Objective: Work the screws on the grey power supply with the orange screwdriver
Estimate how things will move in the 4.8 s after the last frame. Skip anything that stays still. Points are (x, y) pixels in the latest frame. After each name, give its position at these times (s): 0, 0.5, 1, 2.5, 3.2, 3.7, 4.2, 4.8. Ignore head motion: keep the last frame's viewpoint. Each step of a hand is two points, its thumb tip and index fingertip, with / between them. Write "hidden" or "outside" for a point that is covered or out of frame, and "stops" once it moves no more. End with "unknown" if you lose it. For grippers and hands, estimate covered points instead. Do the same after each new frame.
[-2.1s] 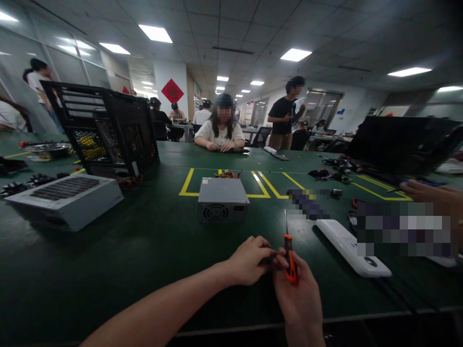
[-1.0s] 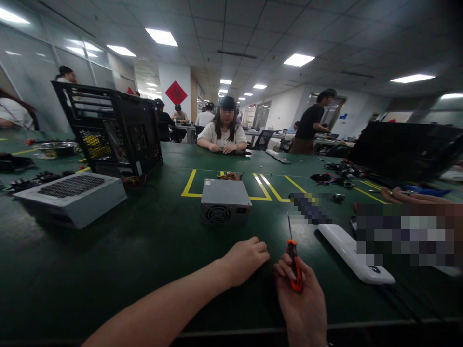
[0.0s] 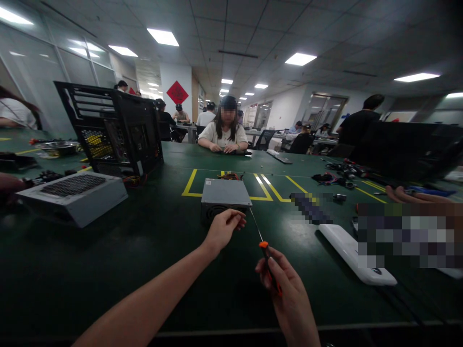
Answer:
orange and black screwdriver: (268, 260) (257, 261) (256, 260) (261, 254) stops
left hand: (240, 217)/(245, 217) (236, 210)/(240, 212) (237, 211)/(241, 214) (244, 225)/(249, 220) stops
right hand: (270, 258)/(264, 250) (257, 262)/(253, 255) (258, 261)/(254, 254) (258, 258)/(260, 245) (256, 262)/(260, 243) (264, 257)/(264, 245) (264, 257)/(263, 244) (258, 260)/(261, 244)

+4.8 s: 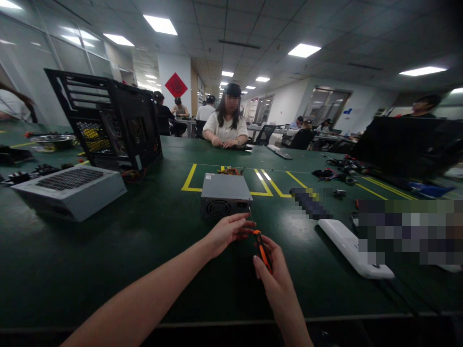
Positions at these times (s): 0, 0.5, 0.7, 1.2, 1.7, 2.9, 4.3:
orange and black screwdriver: (260, 248) (261, 244) (261, 245) (260, 247) (252, 254) stops
left hand: (247, 221)/(252, 216) (255, 230)/(259, 225) (258, 235)/(261, 229) (233, 209)/(241, 198) (225, 204)/(226, 202) (218, 205)/(225, 199) (219, 204)/(226, 198)
right hand: (258, 254)/(261, 238) (262, 249)/(262, 237) (258, 253)/(261, 237) (261, 245)/(261, 240) (252, 245)/(250, 245) (252, 245)/(247, 244) (251, 244)/(245, 241)

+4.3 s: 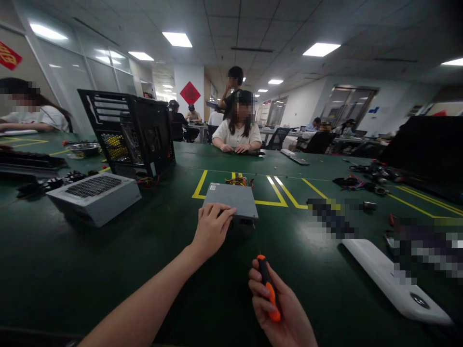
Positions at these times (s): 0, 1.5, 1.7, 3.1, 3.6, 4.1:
orange and black screwdriver: (266, 280) (259, 279) (259, 279) (251, 269) stops
left hand: (229, 218)/(236, 211) (239, 232)/(249, 226) (239, 232)/(249, 226) (255, 237)/(257, 245) stops

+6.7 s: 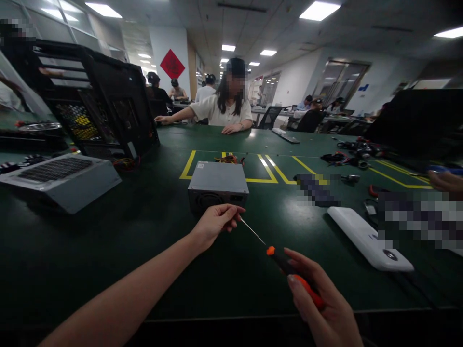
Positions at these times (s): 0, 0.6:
orange and black screwdriver: (285, 266) (273, 264)
right hand: (288, 278)/(284, 257) (275, 277)/(271, 259)

